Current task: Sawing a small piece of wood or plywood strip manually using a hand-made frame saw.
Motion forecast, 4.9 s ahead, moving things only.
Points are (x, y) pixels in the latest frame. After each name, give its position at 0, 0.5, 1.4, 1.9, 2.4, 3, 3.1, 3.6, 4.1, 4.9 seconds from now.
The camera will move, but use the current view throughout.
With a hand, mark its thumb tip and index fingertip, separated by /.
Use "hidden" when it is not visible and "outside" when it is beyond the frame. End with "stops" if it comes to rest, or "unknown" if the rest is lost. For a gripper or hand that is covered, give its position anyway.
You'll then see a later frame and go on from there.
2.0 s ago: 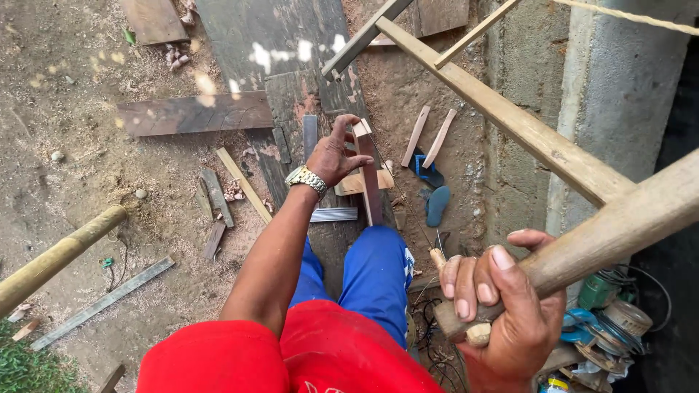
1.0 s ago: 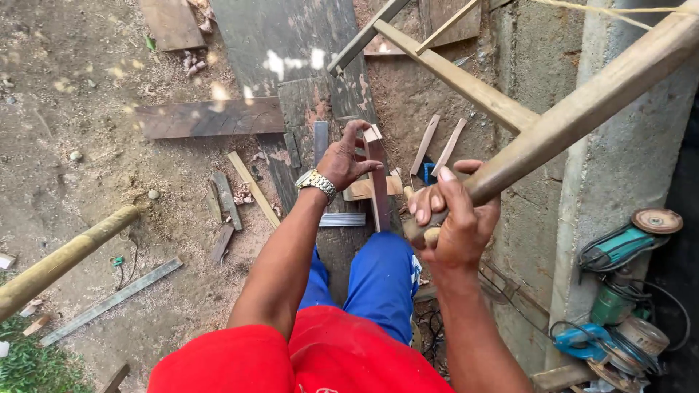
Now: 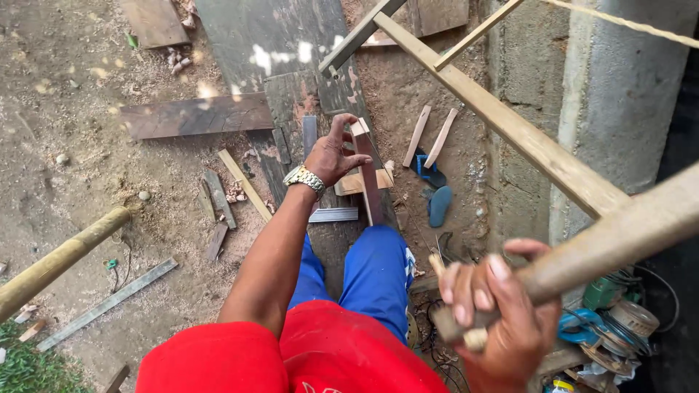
wooden frame saw: (513, 126) (495, 109) (481, 105) (515, 147) (496, 121) (454, 89) (451, 86) (444, 84) (447, 78) (469, 107)
left hand: (369, 159)/(352, 120) (370, 160)/(355, 120) (368, 159)/(350, 120) (367, 162)/(350, 122) (366, 160)/(350, 122) (372, 174)/(347, 131) (380, 182)/(350, 147) (380, 181)/(358, 157) (382, 181)/(352, 151) (380, 179)/(348, 146)
right hand: (500, 263)/(511, 243) (487, 243)/(497, 224) (452, 211)/(461, 198) (509, 298)/(519, 274) (476, 256)/(489, 236) (430, 185)/(439, 178) (427, 188)/(437, 179) (430, 183)/(439, 172) (433, 181)/(443, 172) (436, 193)/(445, 183)

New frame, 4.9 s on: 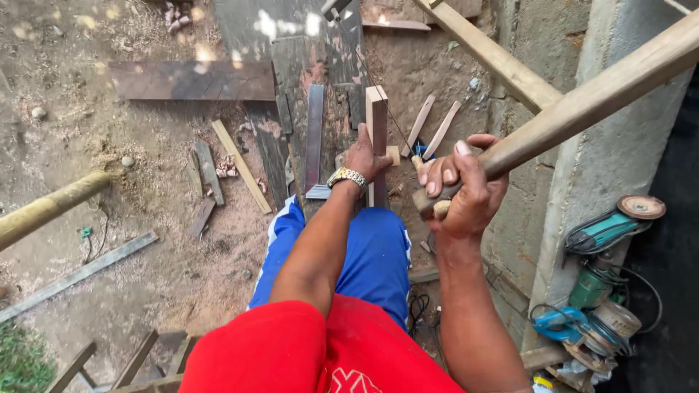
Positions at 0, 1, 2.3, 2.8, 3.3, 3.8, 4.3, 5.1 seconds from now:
wooden frame saw: (505, 63) (494, 47) (523, 69) (490, 55) (483, 60) (520, 94) (506, 60) (510, 81)
left hand: (389, 162)/(359, 127) (388, 162)/(354, 125) (384, 160)/(364, 133) (380, 166)/(352, 131) (379, 158)/(360, 135) stops
right hand: (462, 152)/(471, 143) (462, 131)/(471, 128) (506, 201)/(516, 187) (451, 138)/(459, 135) (446, 154)/(457, 148) (520, 258)/(535, 230) (479, 171)/(485, 161) (504, 224)/(505, 220)

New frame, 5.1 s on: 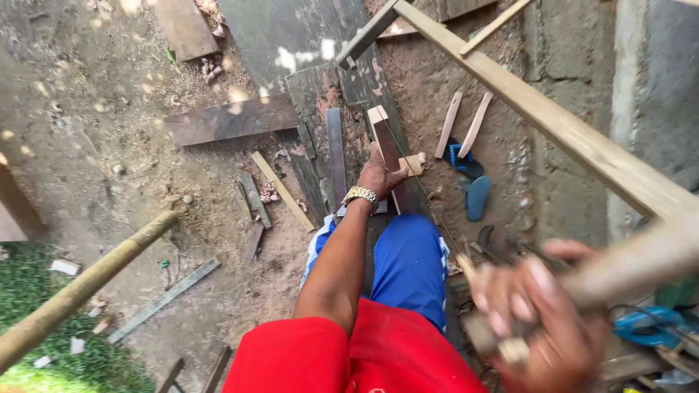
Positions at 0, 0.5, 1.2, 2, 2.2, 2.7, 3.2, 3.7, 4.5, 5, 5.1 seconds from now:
wooden frame saw: (541, 111) (487, 70) (499, 71) (527, 102) (553, 146) (518, 102) (486, 68) (521, 121) (494, 83) (554, 154) (530, 124)
left hand: (406, 171)/(385, 146) (401, 173)/(383, 146) (405, 174)/(373, 143) (405, 176)/(378, 145) (404, 173)/(382, 148) (404, 172)/(383, 149) (404, 171)/(384, 149) (404, 169)/(391, 151) (404, 176)/(385, 148) (408, 173)/(372, 141) (410, 174)/(371, 139)
right hand: (548, 276)/(548, 270) (453, 165)/(464, 156) (470, 181)/(481, 170) (507, 237)/(515, 226) (561, 353)/(567, 344) (507, 239)/(514, 222) (461, 171)/(468, 163) (513, 284)/(527, 261) (458, 182)/(466, 174) (552, 343)/(568, 318) (507, 262)/(522, 242)

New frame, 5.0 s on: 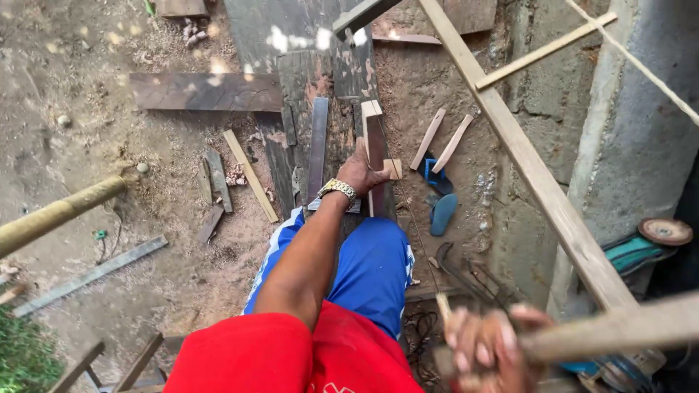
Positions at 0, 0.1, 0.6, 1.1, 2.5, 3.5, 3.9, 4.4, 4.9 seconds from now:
wooden frame saw: (530, 158) (512, 128) (525, 159) (488, 99) (498, 114) (501, 111) (505, 115) (473, 79) (495, 127)
left hand: (389, 171)/(358, 136) (391, 173)/(357, 134) (390, 169)/(358, 134) (385, 169)/(370, 149) (388, 171)/(363, 139) stops
right hand: (509, 336)/(526, 312) (475, 257)/(492, 240) (523, 354)/(541, 333) (465, 220)/(472, 208) (472, 245)/(485, 227) (476, 256)/(484, 242) (479, 258)/(485, 242) (440, 178)/(449, 169) (465, 260)/(477, 244)

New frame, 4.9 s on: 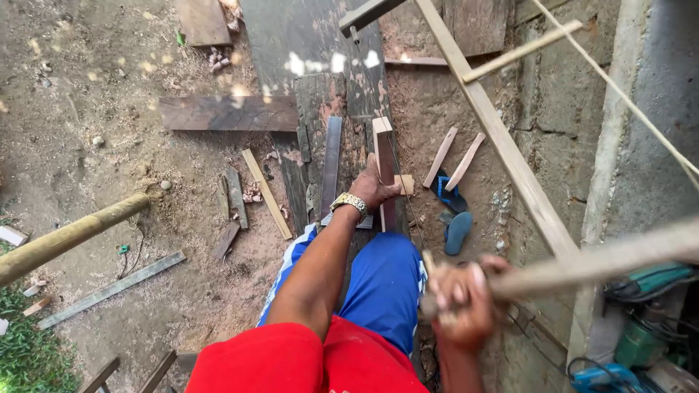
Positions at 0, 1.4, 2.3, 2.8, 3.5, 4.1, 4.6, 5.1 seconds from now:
wooden frame saw: (505, 140) (502, 134) (485, 96) (498, 131) (492, 123) (507, 142) (511, 151) (497, 121)
right hand: (476, 272)/(489, 256) (473, 271)/(486, 257) (452, 203)/(460, 190) (458, 249)/(473, 240) (454, 237)/(468, 223) (468, 286)/(484, 271) (495, 315)/(504, 298) (458, 225)/(467, 212)

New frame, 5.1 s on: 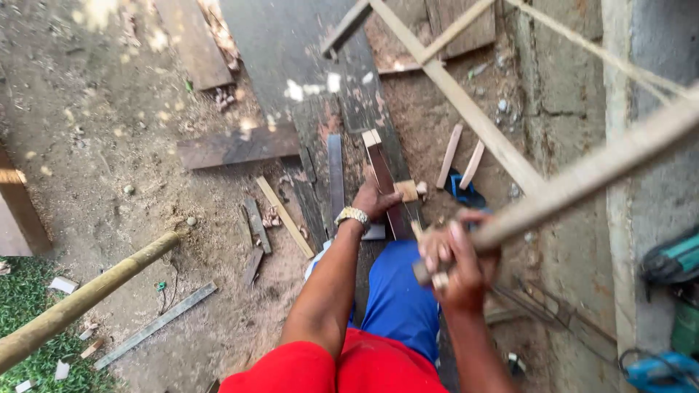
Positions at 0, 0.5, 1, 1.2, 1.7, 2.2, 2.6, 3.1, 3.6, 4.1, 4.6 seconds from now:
wooden frame saw: (478, 120) (462, 106) (495, 139) (459, 99) (488, 95) (473, 87) (490, 83) (488, 89) (483, 86) (475, 84) (466, 100)
left hand: (399, 190)/(381, 168) (401, 190)/(381, 162) (402, 191)/(381, 166) (402, 194)/(380, 164) (361, 139)/(363, 142) (370, 134)/(368, 139) (373, 134)/(369, 138) (373, 135)/(369, 139) (373, 134)/(369, 137) (376, 137)/(371, 141) (423, 203)/(397, 186)
right hand: (456, 229)/(463, 215) (438, 209)/(445, 198) (479, 280)/(491, 263) (435, 197)/(442, 188) (470, 227)/(490, 208) (451, 207)/(465, 192) (454, 211)/(469, 199) (454, 210)/(470, 195) (447, 204)/(462, 190) (449, 197)/(464, 187) (473, 201)/(479, 193)

